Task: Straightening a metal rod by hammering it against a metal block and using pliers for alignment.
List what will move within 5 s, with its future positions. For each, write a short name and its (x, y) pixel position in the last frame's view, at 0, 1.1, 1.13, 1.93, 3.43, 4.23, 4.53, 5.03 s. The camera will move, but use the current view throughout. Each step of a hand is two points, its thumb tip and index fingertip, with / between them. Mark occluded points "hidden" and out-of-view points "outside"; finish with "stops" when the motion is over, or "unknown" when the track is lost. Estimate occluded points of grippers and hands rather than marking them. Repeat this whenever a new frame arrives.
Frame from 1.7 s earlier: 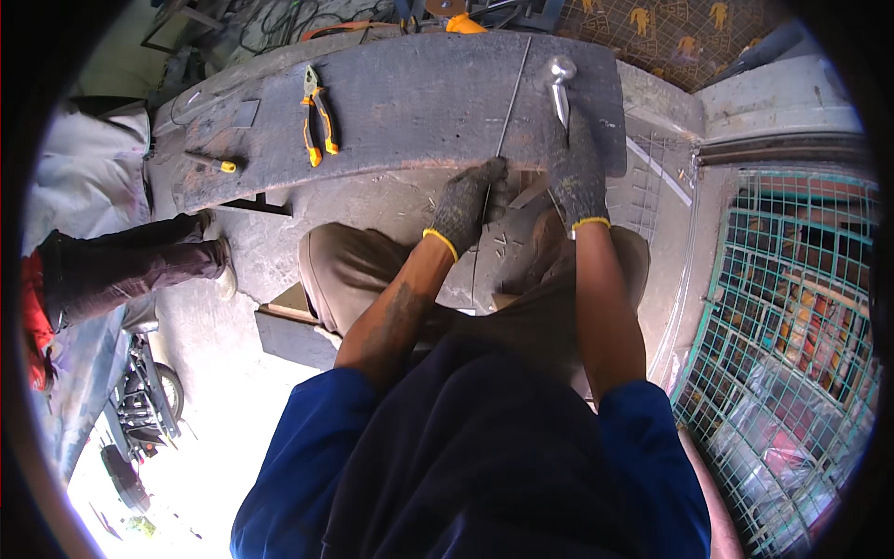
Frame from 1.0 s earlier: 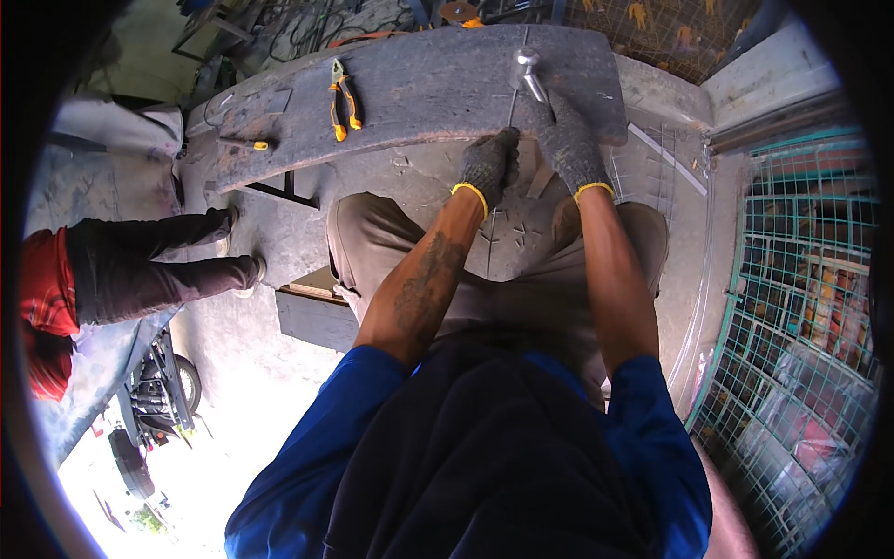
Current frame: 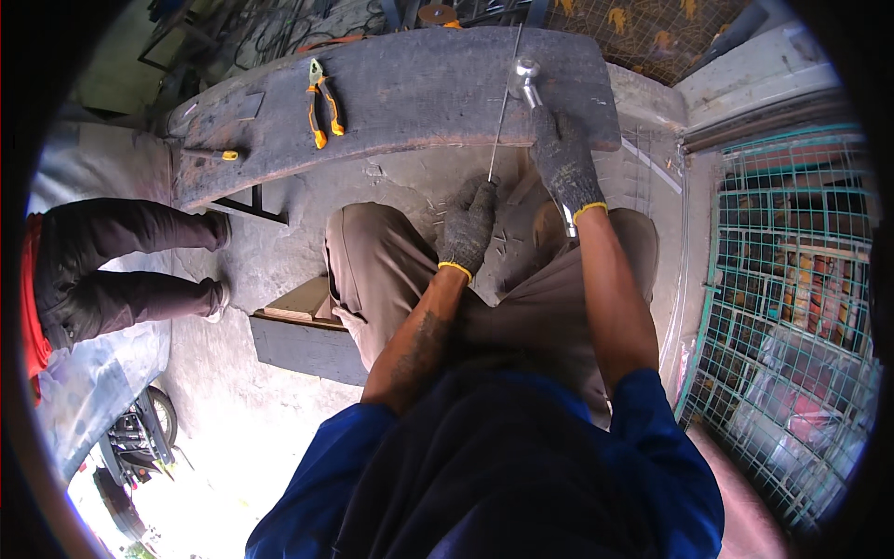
left hand: (489, 188)/(494, 187) (491, 179)/(495, 176) (491, 181)/(495, 178) (499, 171)/(501, 168) (503, 152)/(506, 153) stops
right hand: (537, 116)/(537, 126) (533, 121)/(535, 119) (540, 120)/(541, 118) (520, 112)/(520, 118) (539, 122)/(548, 101) (535, 128)/(543, 115) (540, 128)/(544, 120) (529, 120)/(532, 114)

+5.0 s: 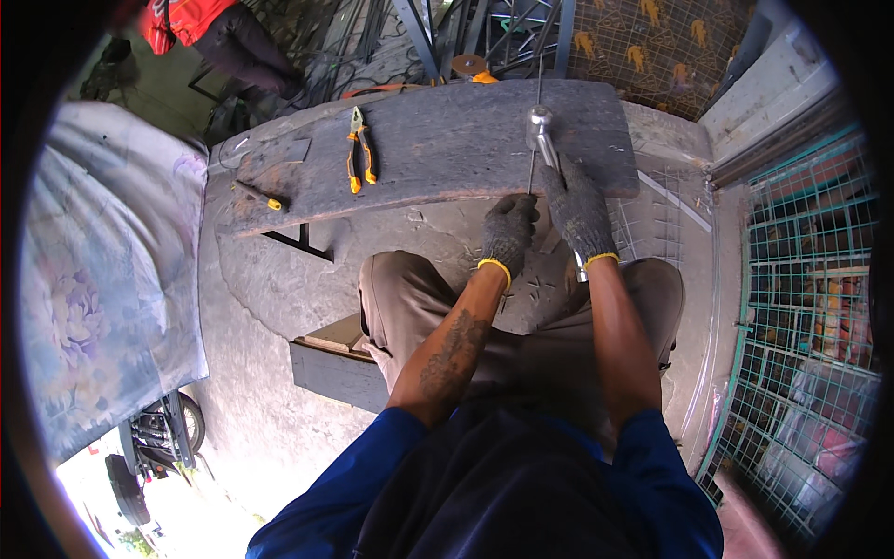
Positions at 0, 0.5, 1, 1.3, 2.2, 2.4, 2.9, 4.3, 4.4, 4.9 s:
thin metal rod: (532, 168) (532, 168) (530, 164) (531, 170) (534, 169) (533, 173) (532, 175) (529, 178) (527, 181) (516, 180)
silver metal hammer: (555, 170) (559, 170) (565, 159) (547, 167) (573, 153) (559, 174) (559, 180) (571, 180) stops
left hand: (534, 198)/(536, 201) (523, 248)/(532, 250) (528, 225)/(535, 224) (532, 216)/(538, 214) (532, 211)/(535, 208) (535, 206)/(539, 205) (538, 199)/(541, 199) (518, 250)/(527, 245) (517, 254)/(524, 247) (506, 239)/(512, 231)
right hand: (550, 168)/(554, 162) (548, 167)/(553, 159) (563, 162)/(564, 161) (546, 165)/(553, 163) (565, 160)/(571, 149) (553, 173)/(560, 162) (557, 177)/(561, 173) (562, 176)/(575, 168) stops

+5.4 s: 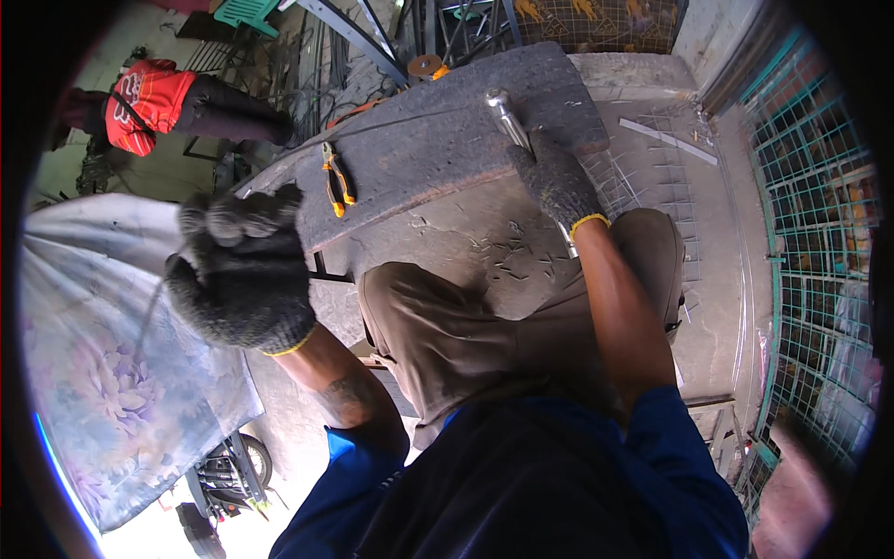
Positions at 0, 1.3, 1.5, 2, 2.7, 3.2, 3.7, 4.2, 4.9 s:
thin metal rod: (286, 157) (474, 164) (486, 172) (495, 173) (497, 179) (486, 176) (488, 178) (502, 168) (487, 175)
silver metal hammer: (528, 152) (524, 150) (527, 153) (522, 141) (513, 130) (532, 132) (488, 149) (520, 127) (520, 134)
left hand: (162, 273)/(189, 205) (487, 238)/(499, 239) (502, 248)/(514, 246) (516, 265)/(525, 267) (520, 274)/(531, 275) (509, 271)/(523, 270) (510, 272)/(521, 271) (521, 284)/(529, 274) (505, 263)/(512, 263)
right hand: (516, 147)/(533, 148) (507, 147)/(526, 145) (512, 152)/(521, 157) (508, 137)/(523, 144) (501, 127)/(508, 133) (521, 123)/(523, 138) (477, 143)/(486, 143) (509, 117)/(508, 126) (507, 127)/(512, 141)

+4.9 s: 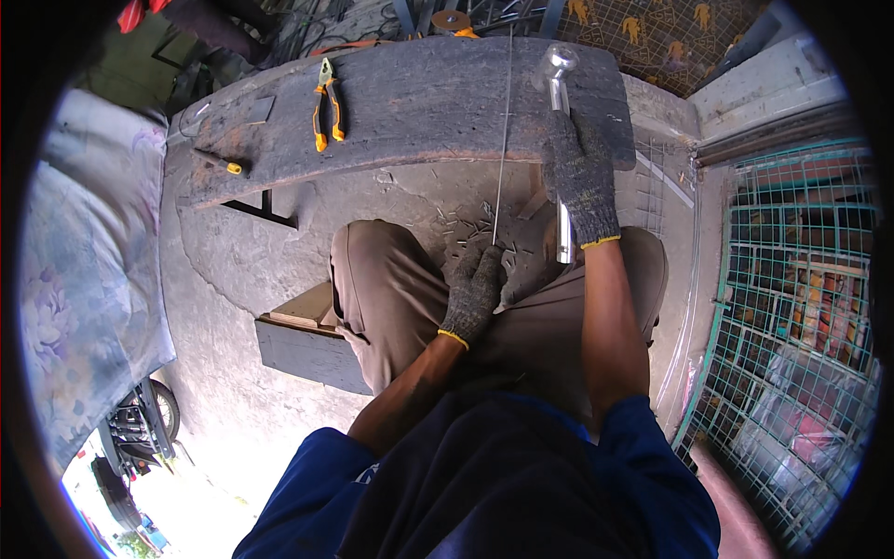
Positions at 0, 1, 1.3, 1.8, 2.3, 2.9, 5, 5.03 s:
thin metal rod: (503, 154) (511, 164) (502, 150) (511, 167) (512, 112) (451, 93) (477, 157) (474, 160)
silver metal hammer: (563, 129) (529, 124) (559, 125) (526, 138) (559, 138) (547, 137) (569, 132) (568, 130)
left hand: (497, 249)/(502, 251) (504, 257)/(512, 260) (504, 259)/(508, 253) (499, 257)/(507, 260) (490, 247)/(496, 243) (378, 197)/(383, 193) (421, 239)/(418, 232) (419, 239)/(416, 233)
right hand: (557, 117)/(549, 131) (519, 120)/(516, 126) (554, 111)/(542, 120) (518, 127)/(520, 131) (549, 125)/(544, 137) (539, 121)/(536, 133) (563, 125)/(560, 141) (562, 120)/(558, 136)

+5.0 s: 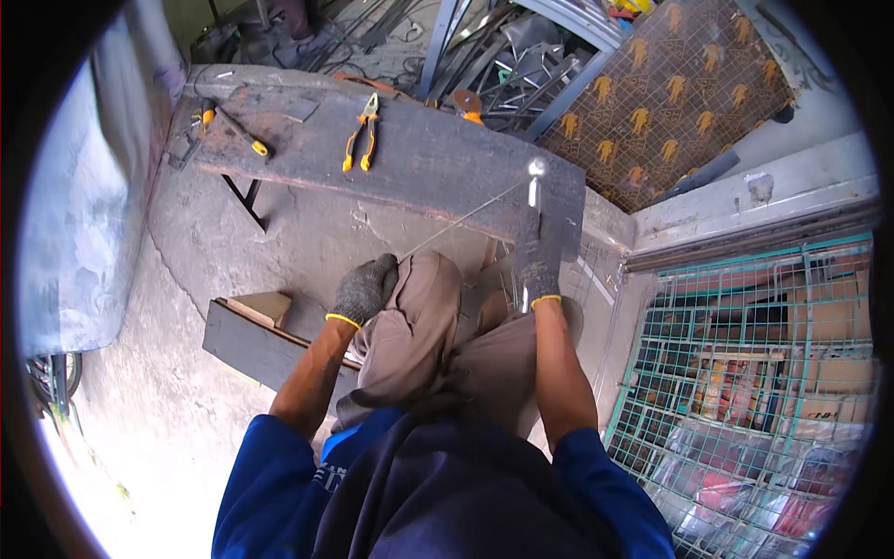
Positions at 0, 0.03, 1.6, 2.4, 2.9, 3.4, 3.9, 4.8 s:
thin metal rod: (458, 221) (455, 223) (420, 218) stops
silver metal hammer: (532, 221) (533, 219) (512, 242) (507, 238) (491, 243) (495, 244) (477, 217) (490, 204)
left hand: (394, 273)/(391, 267) (393, 273)/(390, 268) (374, 301)/(377, 302) (379, 301)/(379, 295) stops
right hand: (530, 214)/(522, 225) (532, 211)/(523, 222) (514, 229)/(500, 245) (503, 230)/(501, 241) (476, 243)/(484, 246) (483, 251)/(496, 245) (471, 221)/(476, 224) (485, 209)/(488, 214)

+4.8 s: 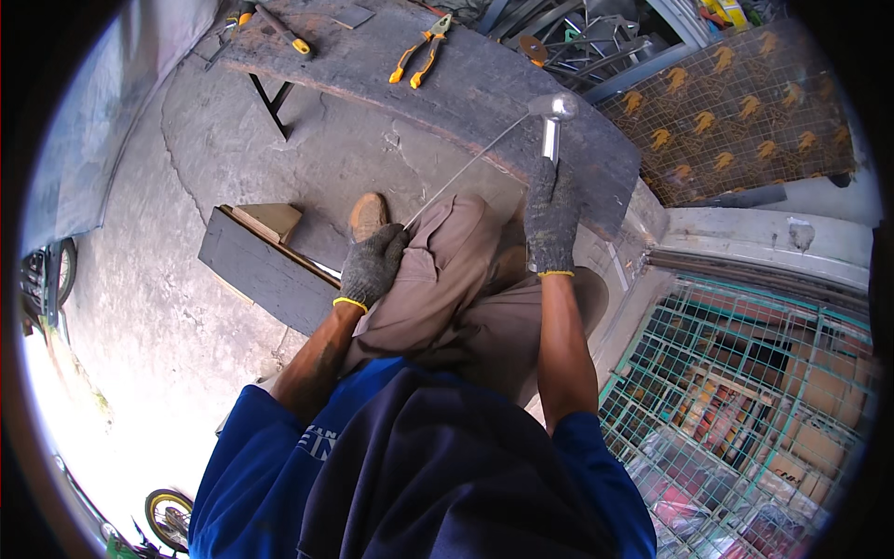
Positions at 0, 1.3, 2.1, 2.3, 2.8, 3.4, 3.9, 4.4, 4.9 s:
thin metal rod: (472, 161) (476, 164) (471, 154) (464, 162) (478, 147) (473, 146) (478, 147) (484, 155) (491, 156)
silver metal hammer: (549, 162) (562, 162) (549, 188) (543, 189) (539, 193) (535, 192) (535, 193) (533, 188) (527, 187)
left hand: (403, 239)/(402, 232) (398, 242)/(395, 233) (392, 238)/(395, 231) (389, 241)/(392, 237) (391, 234)/(392, 225) (393, 222)/(393, 223) (399, 223)/(399, 222) (401, 223)/(397, 224) (401, 216)/(396, 219)
right hand: (544, 167)/(543, 172) (553, 165)/(556, 172) (545, 183)/(547, 191) (539, 183)/(542, 191) (534, 187)/(536, 193) (529, 185)/(531, 193) (531, 186)/(534, 191) (520, 194)/(531, 184) (517, 190)/(525, 185)

